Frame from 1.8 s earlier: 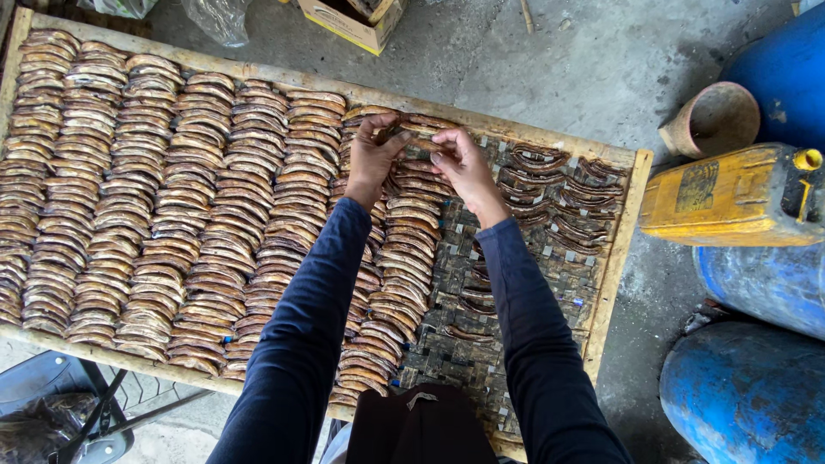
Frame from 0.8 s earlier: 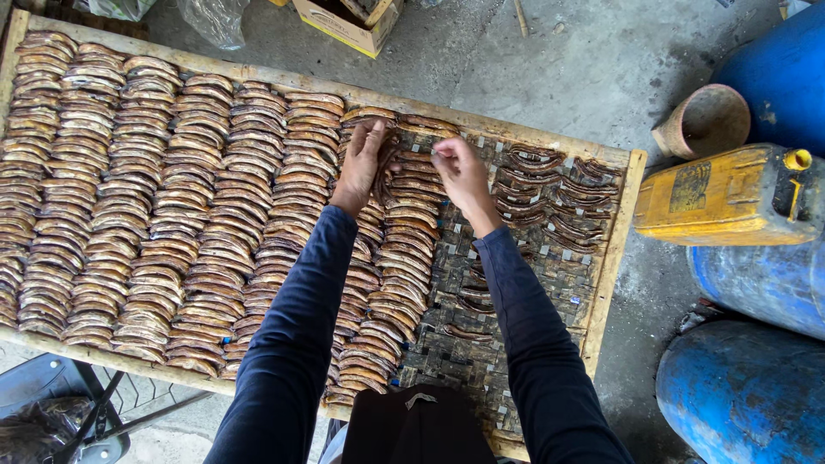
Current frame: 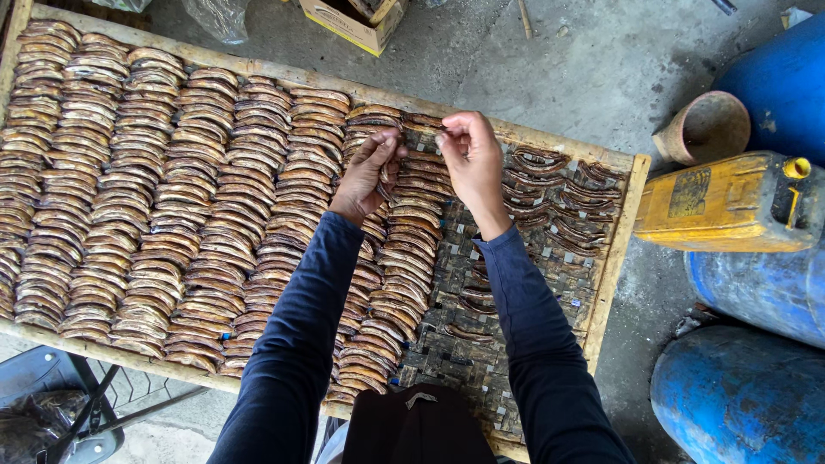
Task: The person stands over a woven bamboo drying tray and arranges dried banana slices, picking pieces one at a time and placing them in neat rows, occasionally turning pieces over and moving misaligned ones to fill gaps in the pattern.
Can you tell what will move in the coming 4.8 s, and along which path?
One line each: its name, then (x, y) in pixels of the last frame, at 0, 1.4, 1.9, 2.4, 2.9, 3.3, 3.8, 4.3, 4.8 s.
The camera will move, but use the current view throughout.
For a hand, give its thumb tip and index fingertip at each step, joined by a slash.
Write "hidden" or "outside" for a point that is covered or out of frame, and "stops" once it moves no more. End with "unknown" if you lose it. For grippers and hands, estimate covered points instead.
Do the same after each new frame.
small bunch of dried banana slices: (385, 178) hidden (402, 154) (386, 184) hidden hidden hidden hidden hidden
dark brown banana slice: (423, 129) (431, 148) (431, 147) (431, 146) (431, 146) (431, 146) (431, 146) (431, 146) hidden
golden brown banana slice: hidden hidden hidden (403, 182) (428, 132) (433, 135) (433, 131) (433, 131) hidden
thin dried banana slice: hidden hidden hidden hidden hidden hidden (343, 137) (379, 201) (437, 333)
left hand: (392, 140)/(396, 130) (399, 138)/(392, 137) (381, 123)/(401, 123) (398, 194)/(394, 184) (412, 139)/(405, 133) (409, 140)/(397, 130) (345, 146)/(341, 135) (371, 206)/(377, 201) (430, 330)/(430, 314)
right hand: (437, 135)/(445, 122) (466, 158)/(469, 156) (402, 175)/(417, 141) (414, 189)/(413, 187) (447, 144)/(449, 138) (461, 150)/(464, 146) (393, 199)/(399, 186) (416, 207)/(415, 192) (449, 327)/(450, 323)

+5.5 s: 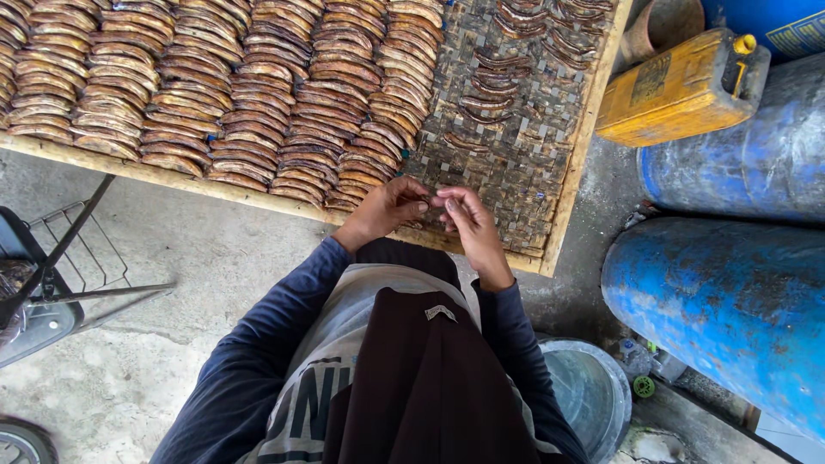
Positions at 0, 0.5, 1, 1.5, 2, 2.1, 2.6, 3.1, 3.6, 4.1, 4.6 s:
thin dried banana slice: (432, 200) (425, 209) (422, 215) (425, 220) (425, 227) (425, 226) (433, 229) (414, 220) stops
slender reddish banana slice: (467, 143) (467, 143) (467, 143) (467, 143) (467, 143) (467, 143) (467, 143) (447, 136) (445, 130) (409, 191) (404, 207)
left hand: (425, 206)/(428, 196) (410, 195)/(409, 189) (401, 198)/(405, 193) (409, 208)/(413, 200) (415, 220)/(419, 210) (416, 222)/(421, 211) (414, 219)/(416, 212) (398, 207)/(399, 199) (415, 148)/(424, 135) (390, 186)/(391, 181) (381, 200)/(380, 197)
right hand: (449, 203)/(441, 194) (439, 209)/(435, 199) (441, 212)/(449, 206) (436, 223)/(436, 207) (421, 228)/(426, 217) (424, 223)/(428, 216) (448, 221)/(452, 216) (438, 158)/(443, 133) (439, 148)/(441, 137) (416, 195)/(414, 190) (416, 209)/(423, 212)

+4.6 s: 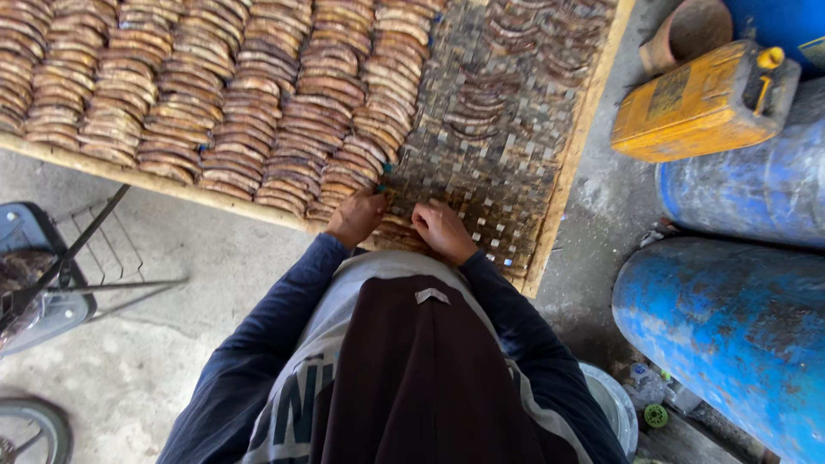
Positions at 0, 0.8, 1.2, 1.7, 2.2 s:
dark curved banana slice: (469, 133) (456, 129) (401, 194) (404, 216) (403, 211)
left hand: (381, 211)/(380, 208) (394, 194)/(392, 169) (391, 200)/(391, 188) (383, 205)/(383, 200) (380, 204)/(384, 195)
right hand: (414, 222)/(421, 224) (454, 142)/(461, 139) (415, 199)/(416, 191) (426, 216)/(432, 215) (479, 124)/(488, 98)

